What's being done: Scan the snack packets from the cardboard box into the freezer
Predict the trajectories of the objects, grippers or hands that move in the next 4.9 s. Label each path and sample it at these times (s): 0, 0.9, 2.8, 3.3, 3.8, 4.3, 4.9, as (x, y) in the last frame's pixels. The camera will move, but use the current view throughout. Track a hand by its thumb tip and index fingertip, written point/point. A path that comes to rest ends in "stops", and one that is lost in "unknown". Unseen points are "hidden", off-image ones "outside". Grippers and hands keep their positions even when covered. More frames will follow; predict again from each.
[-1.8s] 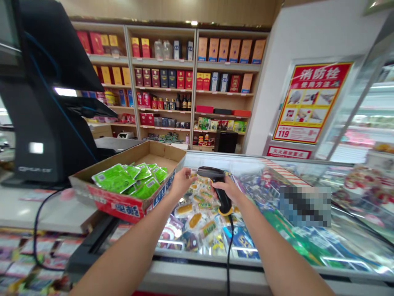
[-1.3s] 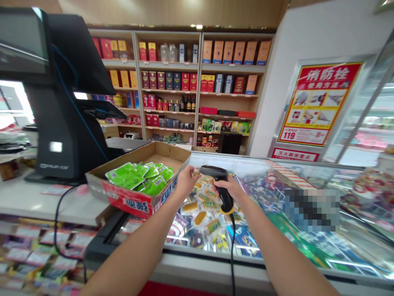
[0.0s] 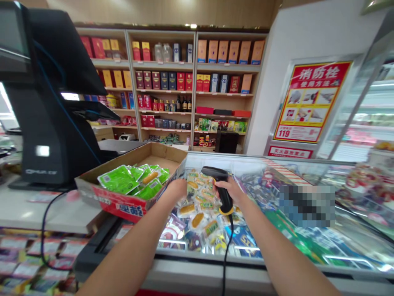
black handheld barcode scanner: (222, 183) (223, 181) (220, 182) (222, 181) (220, 182) (195, 165) (219, 174)
clear packet with yellow snack: hidden (197, 171) (151, 176) (151, 176) (151, 176) hidden hidden
clear packet with yellow snack: hidden hidden hidden (196, 174) (195, 172) (157, 159) hidden
right hand: (214, 184)/(212, 183) (217, 182)/(216, 183) (214, 182)/(212, 182) (215, 182)/(214, 183) (213, 183)/(213, 186) (189, 166)/(189, 168) (213, 173)/(212, 175)

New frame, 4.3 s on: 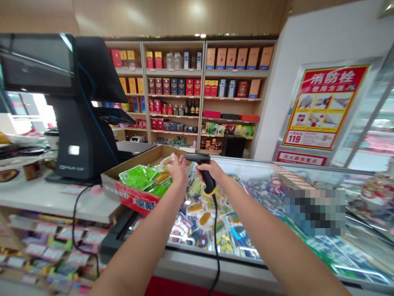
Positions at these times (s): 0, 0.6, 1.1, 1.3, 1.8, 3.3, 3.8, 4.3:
black handheld barcode scanner: (204, 167) (226, 177) (228, 181) (229, 180) (227, 183) (204, 168) (217, 174) (228, 181)
clear packet with yellow snack: hidden hidden hidden (201, 174) (201, 175) (166, 162) (162, 167) (158, 171)
left hand: (174, 156)/(174, 154) (200, 171)/(204, 168) (205, 178)/(203, 176) (204, 177)/(201, 174) (199, 174)/(200, 169) (158, 156)/(163, 155) unknown
right hand: (198, 168)/(198, 170) (220, 176)/(219, 177) (222, 181)/(222, 184) (223, 180)/(223, 183) (221, 186)/(220, 186) (198, 170)/(198, 172) (211, 175)/(210, 177) (222, 181)/(220, 182)

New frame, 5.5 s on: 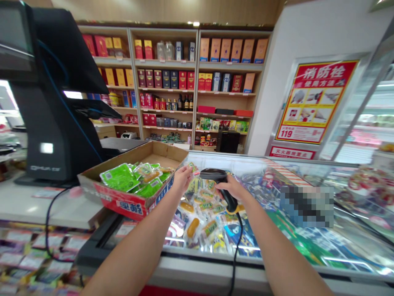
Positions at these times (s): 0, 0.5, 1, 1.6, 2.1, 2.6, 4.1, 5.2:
black handheld barcode scanner: (221, 183) (214, 180) (194, 174) (226, 177) (230, 180) (231, 179) (213, 177) (231, 178)
clear packet with yellow snack: (192, 169) (185, 161) (146, 148) (141, 178) (141, 178) (141, 178) hidden hidden
clear packet with yellow snack: hidden hidden hidden hidden hidden (195, 173) (178, 155) (148, 172)
left hand: (195, 166)/(192, 167) (191, 160)/(186, 161) (154, 150)/(150, 142) (209, 180)/(204, 182) (203, 182)/(200, 178) (194, 168)/(188, 172) (174, 153)/(172, 154) (206, 195)/(204, 189)
right hand: (215, 187)/(218, 192) (208, 184)/(207, 184) (188, 179)/(190, 180) (220, 178)/(220, 180) (223, 181)/(222, 182) (225, 180)/(222, 181) (206, 178)/(205, 180) (225, 178)/(225, 180)

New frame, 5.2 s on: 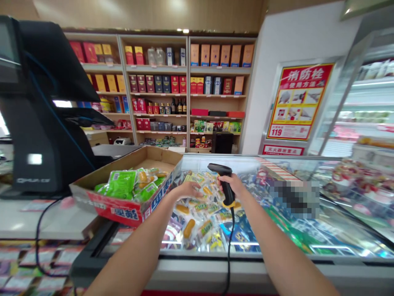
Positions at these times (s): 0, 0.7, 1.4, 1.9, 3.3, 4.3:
black handheld barcode scanner: (225, 178) (222, 183) (222, 184) (221, 184) (219, 179) (217, 185)
clear packet with yellow snack: hidden (196, 186) (197, 177) (197, 176) hidden hidden
left hand: (202, 196)/(200, 190) (196, 196)/(199, 191) (206, 183)/(193, 180) (200, 180)/(193, 178) (194, 195)/(196, 190) (191, 171)/(190, 172)
right hand: (218, 178)/(219, 180) (215, 184)/(216, 186) (215, 186)/(215, 187) (214, 184)/(213, 185) (213, 179)/(213, 180) (211, 189)/(214, 192)

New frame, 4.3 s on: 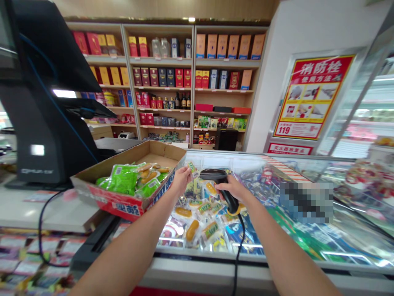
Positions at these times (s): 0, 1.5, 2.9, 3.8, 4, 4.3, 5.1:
black handheld barcode scanner: (222, 183) (211, 171) (226, 178) (226, 177) (226, 177) (214, 174) (214, 172)
clear packet with yellow snack: hidden hidden (196, 180) (197, 167) (197, 166) (189, 154) hidden
left hand: (194, 167)/(193, 169) (186, 163)/(189, 157) (201, 185)/(196, 183) (191, 171)/(191, 173) (191, 172)/(191, 173) (182, 163)/(182, 163) (179, 216)/(183, 207)
right hand: (215, 187)/(218, 191) (204, 172)/(205, 174) (219, 178)/(219, 179) (218, 178)/(218, 180) (218, 178)/(218, 180) (208, 176)/(207, 177) (207, 173)/(207, 174)

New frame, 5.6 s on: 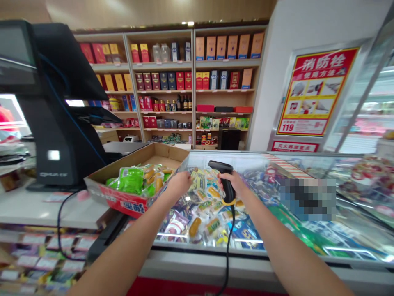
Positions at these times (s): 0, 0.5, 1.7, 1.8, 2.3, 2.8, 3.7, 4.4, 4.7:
black handheld barcode scanner: (225, 176) (225, 179) (222, 181) (217, 174) (193, 167) (223, 172) (222, 181) stops
clear packet with yellow snack: hidden (194, 172) (186, 158) (184, 156) (160, 152) hidden hidden hidden hidden
left hand: (191, 182)/(189, 182) (195, 165)/(191, 169) unknown
right hand: (219, 176)/(218, 176) (218, 182)/(219, 183) (215, 184)/(216, 186) (211, 176)/(211, 178) (186, 171)/(189, 173) (217, 172)/(217, 174) (216, 184)/(218, 185) (218, 188)/(222, 190) (217, 185)/(219, 187)

